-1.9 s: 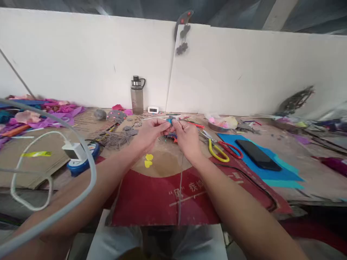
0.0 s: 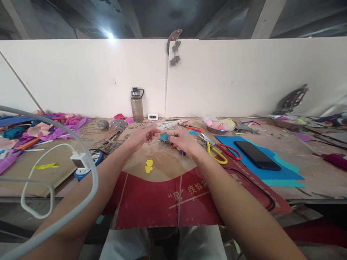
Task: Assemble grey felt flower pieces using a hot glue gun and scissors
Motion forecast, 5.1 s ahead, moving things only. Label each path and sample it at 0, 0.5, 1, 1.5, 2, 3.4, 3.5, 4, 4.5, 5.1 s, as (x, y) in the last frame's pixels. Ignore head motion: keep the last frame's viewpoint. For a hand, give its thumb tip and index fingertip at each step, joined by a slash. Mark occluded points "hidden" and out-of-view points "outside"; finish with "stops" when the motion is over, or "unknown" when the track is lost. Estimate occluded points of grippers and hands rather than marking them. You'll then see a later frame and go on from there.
small blue felt flower piece: (164, 136) (162, 136) (165, 140) (163, 137) (162, 138) (154, 134) (154, 134) (151, 130) (143, 123) (149, 127)
scissors with yellow and red handles: (217, 149) (217, 149) (217, 149) (217, 149) (217, 149) (213, 148) (213, 147) (179, 143) (176, 144) (175, 144)
left hand: (157, 125)/(158, 133) (163, 138)/(160, 137) (167, 137)/(165, 137) (165, 134)/(162, 138) (164, 134)/(160, 138) (155, 131)/(154, 132) (154, 131)/(154, 132) (150, 128)/(149, 128) (144, 120)/(141, 123) (149, 124)/(147, 126)
right hand: (169, 139)/(171, 141) (167, 138)/(165, 134) (167, 135)/(167, 138) (167, 137)/(165, 136) (167, 134)/(168, 138) unknown

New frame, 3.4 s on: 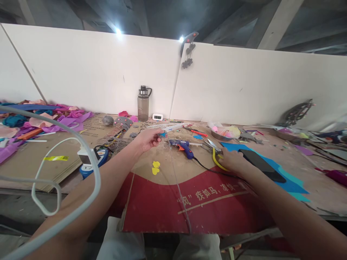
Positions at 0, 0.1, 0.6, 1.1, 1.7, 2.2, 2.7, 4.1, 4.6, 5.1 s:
small blue felt flower piece: (163, 134) (162, 135) (160, 131) (153, 123) (159, 127) (159, 128) (160, 130) (158, 133) stops
scissors with yellow and red handles: (219, 153) (218, 153) (190, 147) (186, 146) stops
left hand: (164, 132)/(164, 132) (163, 132)/(163, 132) (159, 128)/(158, 129) (155, 120)/(151, 122) (159, 124)/(156, 126) (160, 125)/(157, 126) (161, 127)/(158, 128) (159, 130)/(156, 131) stops

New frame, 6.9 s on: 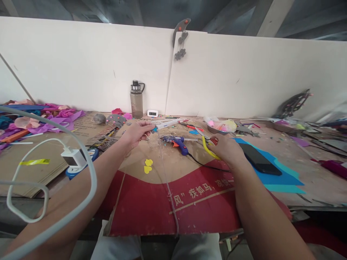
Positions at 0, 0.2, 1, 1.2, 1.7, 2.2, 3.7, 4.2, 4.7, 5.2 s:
small blue felt flower piece: (155, 129) (155, 131) (163, 129) (166, 129) (165, 133) (163, 129) (156, 124) (153, 122) stops
scissors with yellow and red handles: (208, 143) (209, 148) (214, 157) stops
blue hot glue gun: (178, 143) (178, 143) (178, 143) (178, 143) (178, 143) (178, 143) (179, 135) (178, 119) (175, 123) (176, 122)
left hand: (157, 127)/(153, 129) (156, 127)/(153, 129) (162, 127)/(162, 128) (162, 127)/(164, 128) (164, 132)/(164, 131) (162, 130)/(161, 128) (155, 124)/(154, 125) (152, 122)/(151, 124) stops
right hand: (208, 145)/(211, 141) (212, 149)/(214, 147) (165, 127)/(168, 131) (168, 127)/(171, 131) (168, 131)/(168, 130) (168, 131)/(166, 132) (178, 142)/(181, 143) (175, 131)/(175, 127) (173, 134)/(172, 122) (174, 133)/(174, 120)

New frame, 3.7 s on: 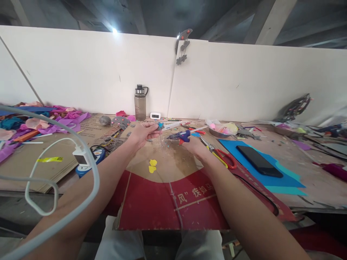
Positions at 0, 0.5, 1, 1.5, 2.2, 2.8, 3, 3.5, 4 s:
small blue felt flower piece: (161, 126) (157, 124) (158, 124) (159, 124) (157, 123) (158, 122) (158, 123) (154, 121) (160, 124)
blue hot glue gun: (182, 136) (182, 121) (179, 125) (180, 123) (180, 123) (181, 123) (179, 124) (177, 127) (184, 144)
left hand: (160, 125)/(159, 127) (157, 124)/(156, 125) (158, 123)/(156, 125) (159, 124)/(156, 125) (157, 123)/(155, 124) (157, 122)/(155, 124) (158, 123)/(155, 124) (153, 121)/(152, 122) (160, 124)/(159, 126)
right hand: (182, 143)/(184, 144) (179, 132)/(179, 129) (177, 134)/(176, 123) (178, 134)/(178, 122) (178, 134)/(177, 123) (179, 134)/(178, 123) (179, 134)/(178, 125) (179, 136)/(176, 129) (184, 132)/(189, 135)

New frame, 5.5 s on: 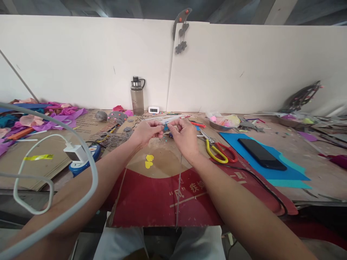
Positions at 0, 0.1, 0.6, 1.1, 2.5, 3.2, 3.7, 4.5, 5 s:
right hand: (170, 125)/(170, 125) (171, 124)/(171, 125) (168, 127)/(166, 127) (169, 128)/(168, 130) (170, 131)/(169, 132) (168, 129)/(171, 133) (171, 128)/(171, 130) (170, 128)/(170, 131) (171, 127)/(173, 132)

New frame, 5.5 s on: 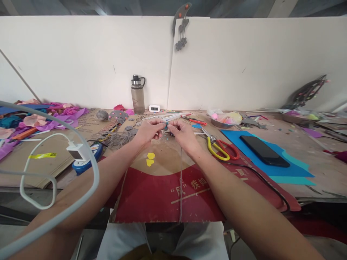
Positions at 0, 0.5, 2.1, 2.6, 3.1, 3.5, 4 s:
small blue felt flower piece: (166, 126) (168, 127) (159, 122) (158, 123) (157, 123) (157, 124) (159, 128)
blue hot glue gun: hidden hidden (183, 136) (188, 118) (188, 121) stops
left hand: (167, 125)/(166, 126) (169, 126)/(168, 125) (160, 122)/(158, 122) (158, 121)/(157, 123) (157, 122)/(154, 124) (156, 123)/(154, 124) (159, 127)/(159, 127)
right hand: (169, 126)/(169, 127) (170, 124)/(170, 128) (185, 140)/(187, 141) (182, 130)/(186, 125) (185, 131)/(187, 127) (185, 133)/(188, 130) (184, 133)/(183, 125)

